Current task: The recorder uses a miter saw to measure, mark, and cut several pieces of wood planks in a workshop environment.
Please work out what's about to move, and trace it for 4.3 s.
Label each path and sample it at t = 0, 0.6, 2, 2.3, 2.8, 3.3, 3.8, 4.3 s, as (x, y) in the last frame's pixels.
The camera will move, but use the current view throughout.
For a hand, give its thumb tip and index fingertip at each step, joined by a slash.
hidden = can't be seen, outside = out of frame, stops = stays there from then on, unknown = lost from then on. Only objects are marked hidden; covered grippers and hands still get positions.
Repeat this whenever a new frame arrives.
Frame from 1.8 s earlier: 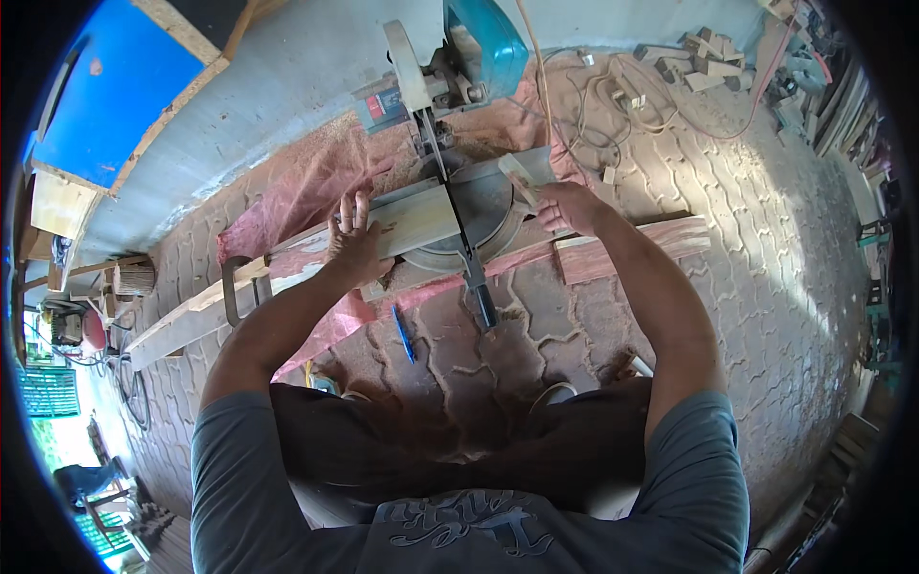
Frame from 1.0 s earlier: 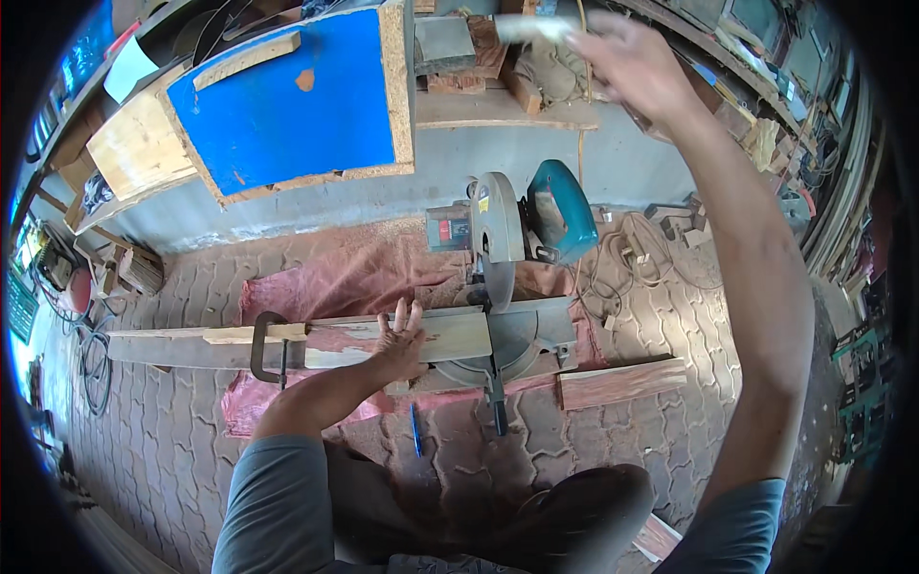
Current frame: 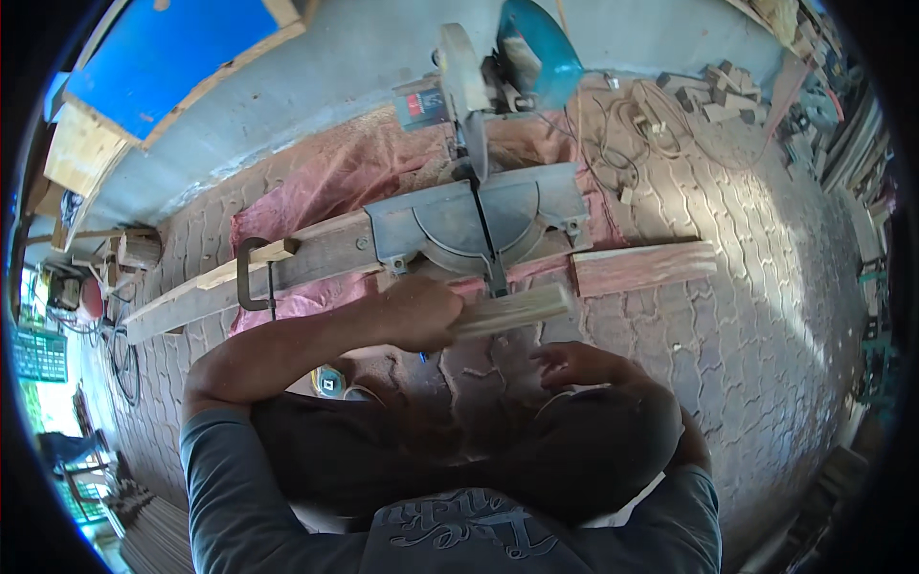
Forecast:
pale-edged plank with red centre: (495, 313) (601, 334) hidden hidden hidden hidden hidden hidden
reddish plank with pale streak: (645, 267) (645, 267) (648, 269) (642, 295) (565, 326) (553, 348) (432, 249) (417, 244)
left hand: (443, 329)/(436, 319) (493, 397)/(498, 376) (399, 388)/(401, 368) (415, 389)/(417, 364) (512, 371)/(510, 347) (480, 347)/(478, 341) (332, 237)/(329, 233) (403, 275)/(404, 257)
right hand: (545, 379)/(535, 355) (585, 367)/(577, 351) (603, 286)/(601, 243) (610, 323)/(603, 284) (542, 355)/(570, 311) (637, 352)/(653, 332) (563, 255)/(553, 258) (562, 256)/(568, 254)

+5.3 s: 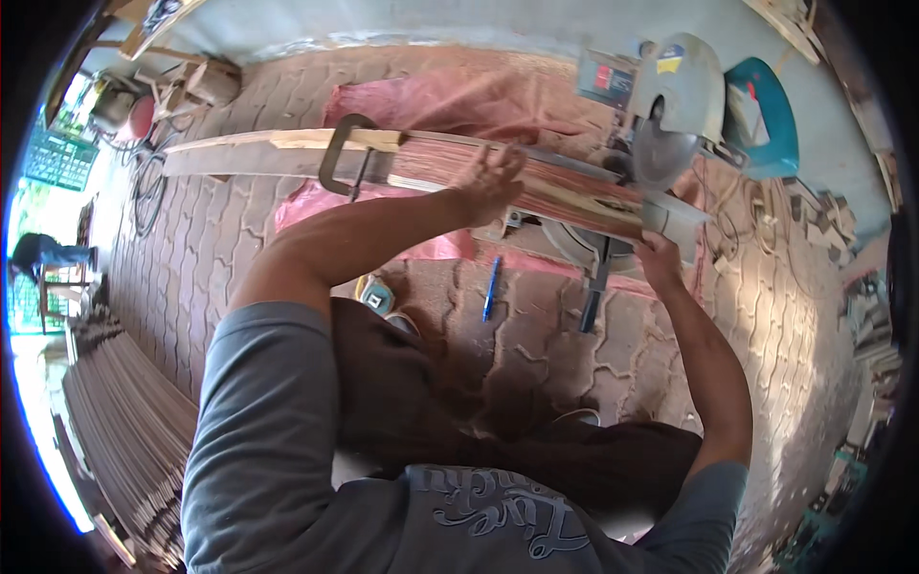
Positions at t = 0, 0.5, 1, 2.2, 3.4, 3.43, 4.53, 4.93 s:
miter saw head with teal handle: (689, 112) (689, 112) (689, 108) (674, 183) (685, 142) (684, 134) (688, 109) (688, 109)
small reddish wood offcut: hidden hidden hidden hidden (629, 223) (629, 223) (654, 270) (794, 302)
left hand: (501, 211)/(511, 185) (544, 222)/(560, 186) (545, 222)/(556, 188) (544, 223)/(558, 182) (536, 214)/(545, 178) (532, 213)/(541, 176) (475, 214)/(480, 176) (476, 209)/(483, 179)
right hand: (635, 240)/(636, 245) (744, 223)/(741, 219) (748, 44)/(746, 76) (771, 193)/(752, 180) (771, 111)/(752, 128) (772, 105)/(754, 120) (642, 302)/(657, 269) (777, 342)/(809, 302)

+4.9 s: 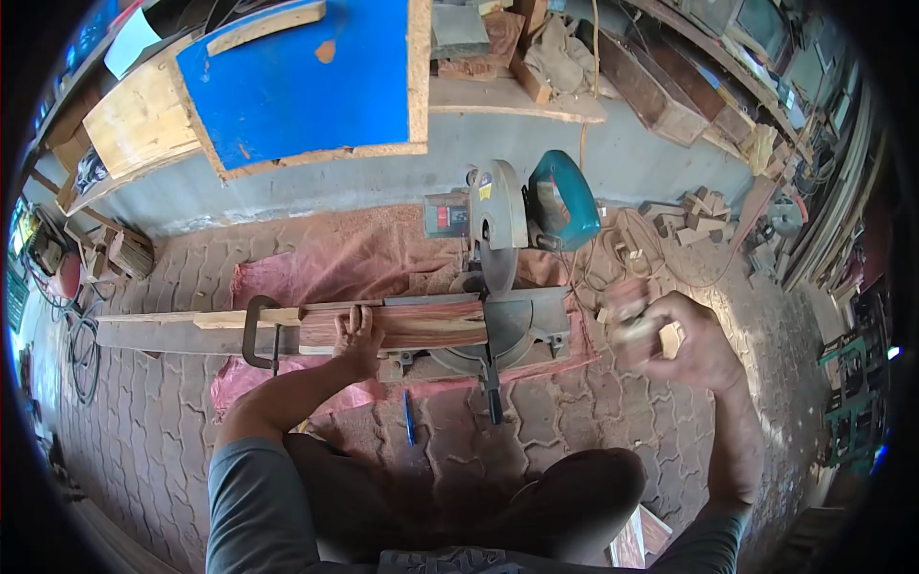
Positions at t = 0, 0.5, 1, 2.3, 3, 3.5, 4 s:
pale-edged plank with red centre: hidden hidden hidden (619, 515) (619, 525) (604, 516) (612, 470)
reddish plank with pale streak: (393, 326) (395, 326) (396, 324) (499, 466) (493, 471) (570, 436) (626, 410)
bundle of short planks: hidden hidden hidden hidden (611, 530) (605, 520) (612, 471)
left hand: (376, 356)/(374, 330) (368, 338)/(368, 323) (358, 337)/(363, 328) (440, 478)/(436, 468) (429, 479)/(437, 466) (519, 459)/(516, 447) (584, 423)/(584, 418)
right hand: (641, 356)/(652, 312) (524, 91)/(542, 36) (630, 403)/(630, 392) (604, 523)/(636, 500) (595, 548)/(623, 515) (602, 533)/(613, 506) (612, 482)/(610, 455)

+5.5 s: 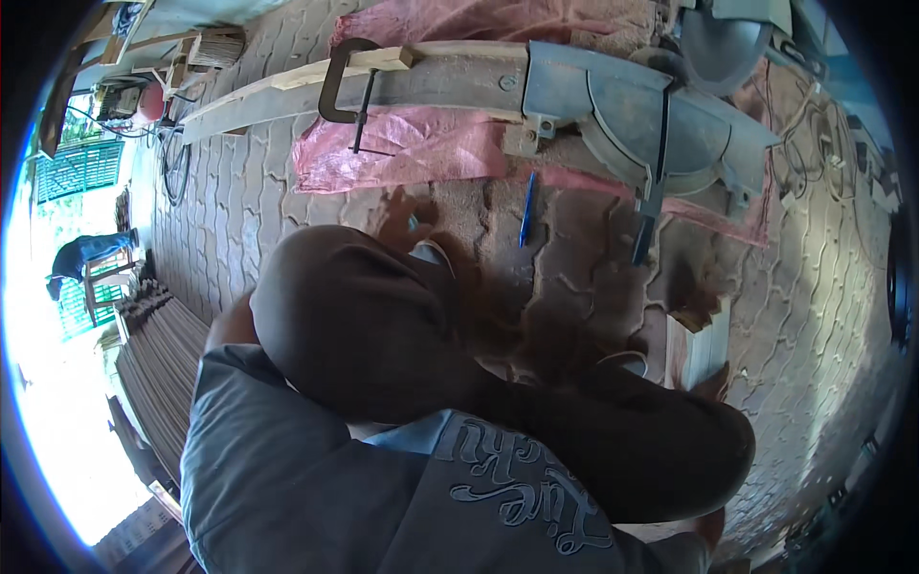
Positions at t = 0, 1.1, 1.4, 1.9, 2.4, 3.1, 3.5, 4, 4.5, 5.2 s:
bundle of short planks: (699, 352) (702, 354) (696, 356) (670, 408) outside outside outside outside outside outside
teal tape measure: (414, 221) (411, 227) (403, 221) hidden hidden hidden hidden hidden hidden outside
left hand: (429, 228)/(423, 211) (431, 239)/(403, 215) (413, 234)/(399, 211) (321, 235)/(323, 228) (416, 43)/(406, 48) unknown
right hand: (704, 376)/(735, 351) (678, 382)/(721, 365) (664, 381)/(710, 368) (659, 407)/(701, 407) outside outside/(369, 564) outside outside outside outside

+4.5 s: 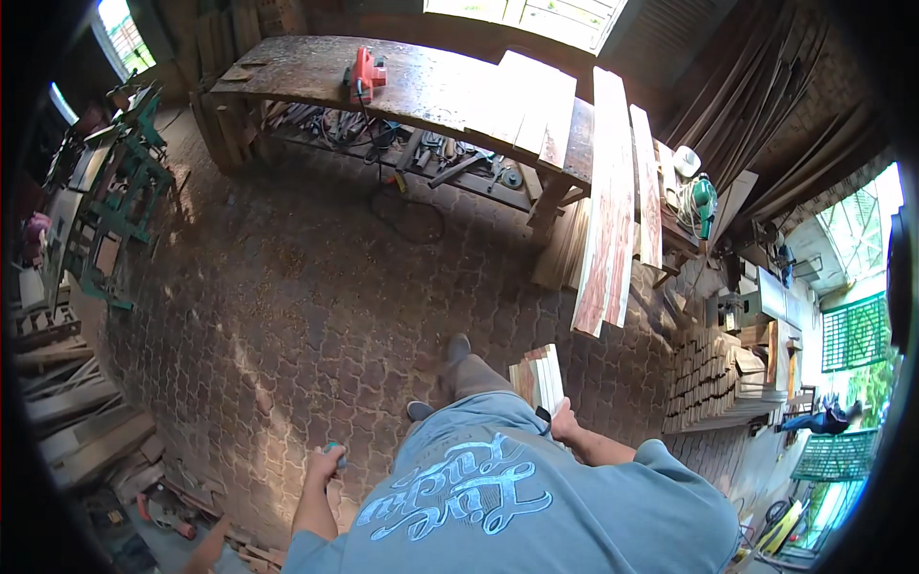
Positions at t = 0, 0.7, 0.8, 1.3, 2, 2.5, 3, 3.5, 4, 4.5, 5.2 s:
bundle of short planks: (540, 387) (520, 264) (520, 243) (483, 116) (420, 88) stops
teal tape measure: (335, 453) (338, 317) (336, 304) (326, 253) (341, 124) (490, 93) (482, 94) (584, 155) (583, 144) stops
blue pen: hidden hidden hidden hidden hidden (472, 105) (540, 131) (592, 156) hidden hidden hidden
red electric planer: (365, 73) (365, 73) (365, 73) (365, 73) (365, 73) (365, 73) (365, 73) (360, 80) (354, 88) (413, 69) (513, 107)
left hand: (344, 449)/(329, 453) (350, 326)/(333, 337) (348, 315)/(331, 326) (336, 260)/(324, 277) (350, 144)/(333, 156) (481, 103)/(472, 112) (471, 101)/(474, 115) (358, 79)/(346, 83) (346, 92)/(344, 91) (395, 76)/(392, 75) (494, 113)/(483, 111)
right hand: (533, 422)/(569, 399) (514, 286)/(541, 247) (514, 259)/(538, 216) (482, 123)/(491, 97) (440, 100)/(455, 91) (496, 110)/(488, 116) (490, 107)/(478, 116) (588, 154)/(591, 164) (551, 159)/(568, 157) (557, 166)/(566, 170) (580, 168)/(587, 176)

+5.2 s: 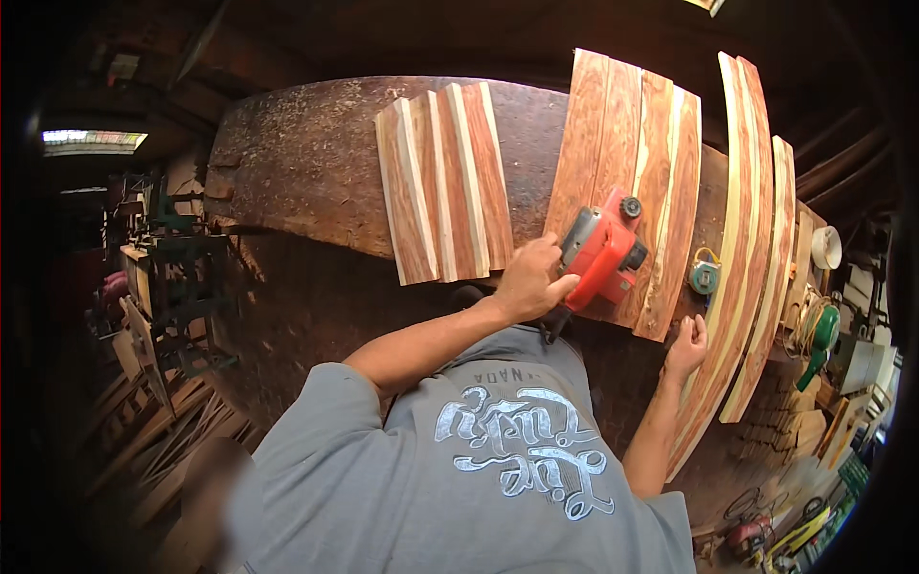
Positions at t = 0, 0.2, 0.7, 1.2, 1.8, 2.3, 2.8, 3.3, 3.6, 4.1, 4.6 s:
pale-edged plank with red centre: (428, 187) (428, 187) (428, 187) (452, 185) (399, 196) (403, 196) (368, 177) stops
reddish plank with pale streak: (457, 181) (457, 181) (457, 181) (457, 181) (457, 181) (457, 181) (467, 175) (416, 183) (429, 188) stops
orange-grained plank with pale edges: (404, 191) (403, 188) (376, 180) (350, 172) (340, 182) stops
reddish-brown plank: (487, 175) (487, 175) (487, 175) (487, 175) (487, 175) (487, 175) (487, 175) (487, 175) (487, 175) (483, 173) (462, 225)
left hand: (569, 280)/(553, 261) (472, 241)/(438, 220) (381, 246)/(364, 236) (354, 242)/(338, 225) (384, 257)/(379, 262) (345, 286)/(336, 288) (338, 279)/(329, 283) (332, 277)/(325, 278) (330, 281)/(329, 272) (329, 280)/(328, 270) (339, 282)/(335, 275)
right hand: (689, 316)/(697, 312) (688, 297)/(701, 289) (500, 265)/(511, 253) (463, 282)/(474, 286) (429, 293)/(433, 276) (425, 290)/(449, 275) (464, 249)/(495, 220) (408, 279)/(423, 247) (436, 271)/(464, 259) (486, 266)/(532, 237) (497, 309)/(467, 293)

